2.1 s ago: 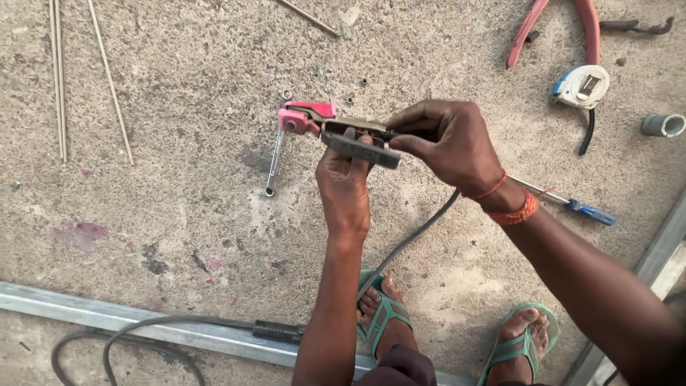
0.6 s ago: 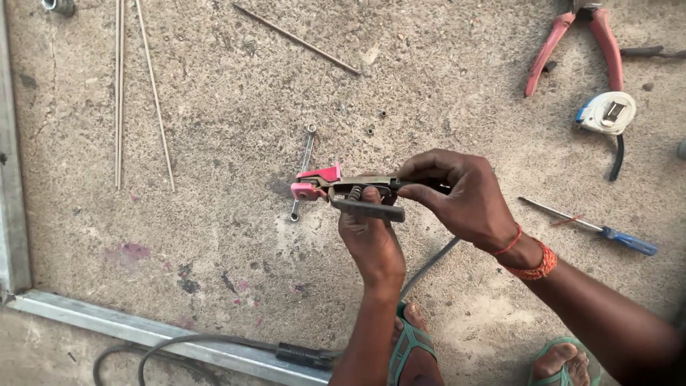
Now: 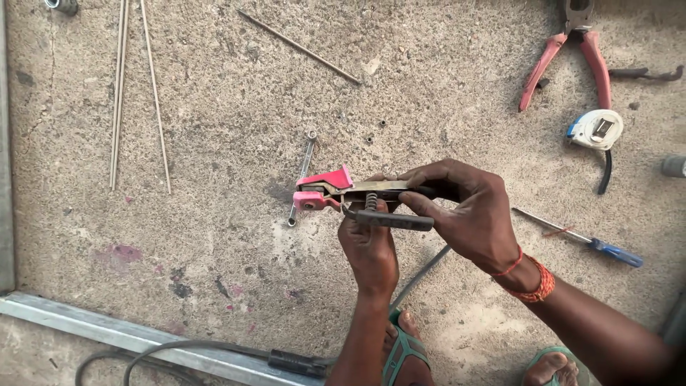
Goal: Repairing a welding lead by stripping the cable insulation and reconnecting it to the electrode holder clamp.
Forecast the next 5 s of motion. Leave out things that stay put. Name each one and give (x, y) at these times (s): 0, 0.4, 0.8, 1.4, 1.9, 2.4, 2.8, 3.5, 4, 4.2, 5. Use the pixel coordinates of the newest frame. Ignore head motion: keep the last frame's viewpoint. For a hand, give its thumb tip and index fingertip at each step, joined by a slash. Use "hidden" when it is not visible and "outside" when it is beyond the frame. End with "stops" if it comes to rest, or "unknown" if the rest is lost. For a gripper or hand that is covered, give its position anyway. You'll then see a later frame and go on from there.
electrode holder with pink jaws: (358, 197) (357, 193) (362, 193) (350, 191) (349, 204) (362, 201) (365, 199) (360, 199) (363, 200) (365, 200) (357, 232)
black welding cable: (422, 272) (425, 274) (425, 275) (429, 270) (431, 264) (432, 256) (430, 260) (423, 272) (425, 273) (425, 274) (413, 279)
left hand: (380, 204)/(379, 182) (381, 202)/(383, 183) (390, 198)/(389, 180) (371, 198)/(376, 181) (373, 206)/(373, 190) (385, 213)/(383, 188) (394, 212)/(384, 182) (382, 205)/(383, 184) (384, 206)/(385, 183) (386, 207)/(386, 185) (379, 233)/(377, 214)
right hand: (405, 199)/(408, 184) (407, 198)/(408, 184) (410, 197)/(413, 183) (409, 203)/(413, 182) (414, 210)/(418, 197) (417, 205)/(425, 192) (414, 204)/(421, 186) (410, 212)/(410, 199) (409, 219)/(408, 196) (410, 222)/(409, 197) (399, 226)/(404, 209)

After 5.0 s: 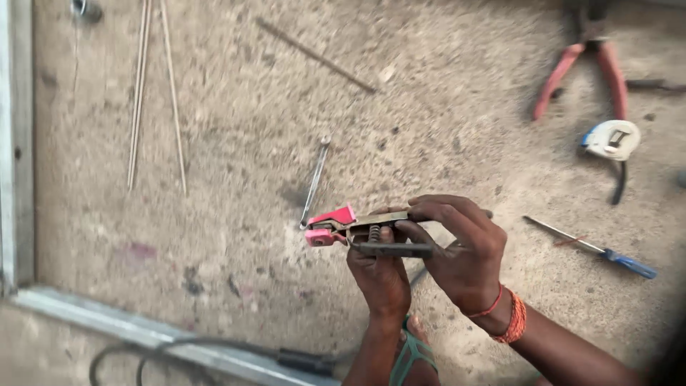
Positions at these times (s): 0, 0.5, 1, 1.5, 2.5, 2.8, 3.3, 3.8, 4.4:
black welding cable: (418, 278) (411, 262) (417, 246) (423, 243) (421, 244) (420, 244) (424, 248) stops
left hand: (386, 231)/(384, 212) (386, 229)/(383, 211) (385, 227)/(385, 209) (390, 229)/(389, 208) (390, 232)/(392, 208) (390, 233)/(389, 214) (395, 233)/(392, 206) stops
right hand: (408, 225)/(414, 209) (414, 232)/(406, 203) (416, 231)/(410, 207) (419, 228)/(407, 205) (422, 230)/(412, 207) (417, 231)/(409, 206) (418, 229)/(415, 204) (419, 229)/(417, 204) (428, 229)/(420, 207)

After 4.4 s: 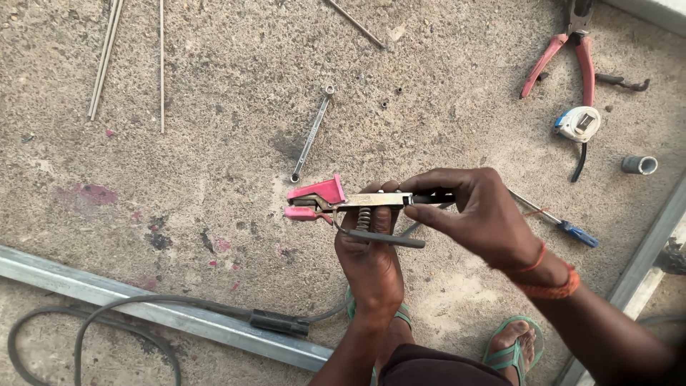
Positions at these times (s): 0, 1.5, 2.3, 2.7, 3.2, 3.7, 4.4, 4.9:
electrode holder with pink jaws: (353, 206) (362, 208) (358, 196) (350, 191) (318, 188) (319, 188) (324, 180) (295, 179)
black welding cable: (411, 228) (412, 226) (438, 212) (332, 316) (384, 242) (381, 234) (384, 229) (391, 237)
left hand: (381, 210)/(376, 189) (393, 210)/(383, 185) (391, 204)/(384, 179) (378, 197)/(374, 175) (345, 191)/(336, 172) (349, 191)/(342, 174) (354, 179)/(350, 163) (317, 178)/(310, 163)
right hand: (412, 211)/(404, 188) (413, 206)/(404, 183) (406, 203)/(404, 182) (395, 196)/(393, 180) (364, 190)/(363, 167) (369, 189)/(363, 169) (370, 181)/(364, 162) (380, 146)/(376, 124)

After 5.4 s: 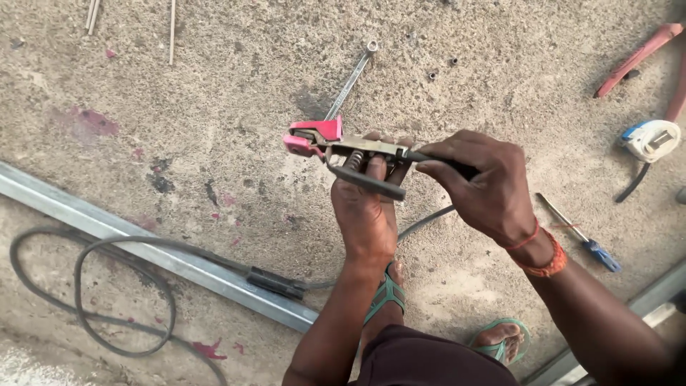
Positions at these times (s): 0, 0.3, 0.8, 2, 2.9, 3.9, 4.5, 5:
electrode holder with pink jaws: (346, 151) (349, 160) (351, 158) (341, 143) (395, 156) (398, 159) stops
black welding cable: (420, 223) (428, 221) (426, 217) (422, 208) (426, 206) (427, 209) (318, 269) (321, 271)
left hand: (376, 160)/(373, 137) (379, 172)/(377, 151) (384, 164)/(380, 145) (372, 147)/(364, 131) (425, 165)/(424, 148) (429, 170)/(431, 149) (432, 175)/(433, 151) (432, 175)/(431, 151)
right hand: (420, 168)/(419, 151) (433, 181)/(426, 164) (428, 168)/(425, 153) (453, 80)/(454, 73) (450, 176)/(438, 161) (475, 194)/(450, 166) (476, 201)/(450, 170) (474, 199)/(454, 171)

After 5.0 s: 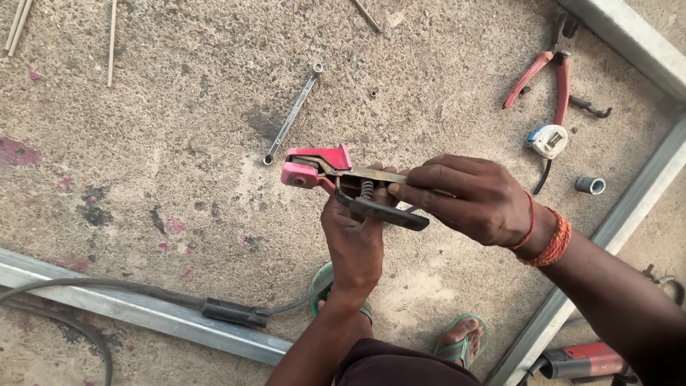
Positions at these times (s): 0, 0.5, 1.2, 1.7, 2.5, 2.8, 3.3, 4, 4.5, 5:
electrode holder with pink jaws: (353, 181) (354, 181) (355, 184) (366, 179) (366, 180) (370, 182) (370, 181) (369, 182) (371, 183) (472, 172)
black welding cable: (287, 307) (294, 309) (299, 309) (294, 311) (298, 307) (299, 309) (300, 309) (300, 307) (298, 317) (472, 240)
left hand: (383, 192)/(378, 169) (386, 193)/(381, 172) (386, 194)/(383, 174) (396, 190)/(395, 173) (396, 196)/(397, 184) (400, 198)/(399, 182) (399, 198)/(401, 189) (399, 197)/(401, 191) (403, 198)/(404, 200) (491, 204)/(495, 200)
right hand: (424, 209)/(401, 186) (427, 211)/(403, 189) (427, 213)/(407, 190) (434, 208)/(412, 190) (440, 207)/(416, 192) (430, 202)/(418, 193) (435, 207)/(423, 193) (440, 208)/(420, 192) (441, 205)/(433, 192) (518, 222)/(528, 207)

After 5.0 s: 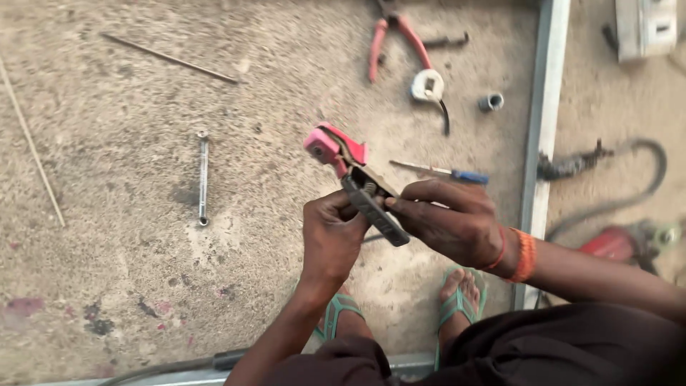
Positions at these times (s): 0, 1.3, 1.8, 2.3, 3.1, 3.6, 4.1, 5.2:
electrode holder with pink jaws: (356, 179) (365, 185) (361, 188) (365, 190) (367, 192) (361, 195) (363, 188) (365, 195)
black welding cable: (373, 238) (408, 230) (419, 231) (417, 235) (419, 235) (400, 228) (249, 348) (250, 349)
left hand: (379, 202)/(385, 197) (387, 206)/(389, 206) (386, 208)/(387, 208) (392, 213)/(391, 209) (393, 214)/(391, 209) (391, 212)/(390, 196) (392, 215)/(391, 201) (399, 222)/(393, 203)
right hand: (396, 213)/(390, 200) (421, 220)/(413, 200) (426, 197)/(422, 185) (418, 209)/(407, 200) (413, 217)/(405, 205) (421, 221)/(403, 202) (411, 218)/(408, 203) (433, 230)/(418, 208)

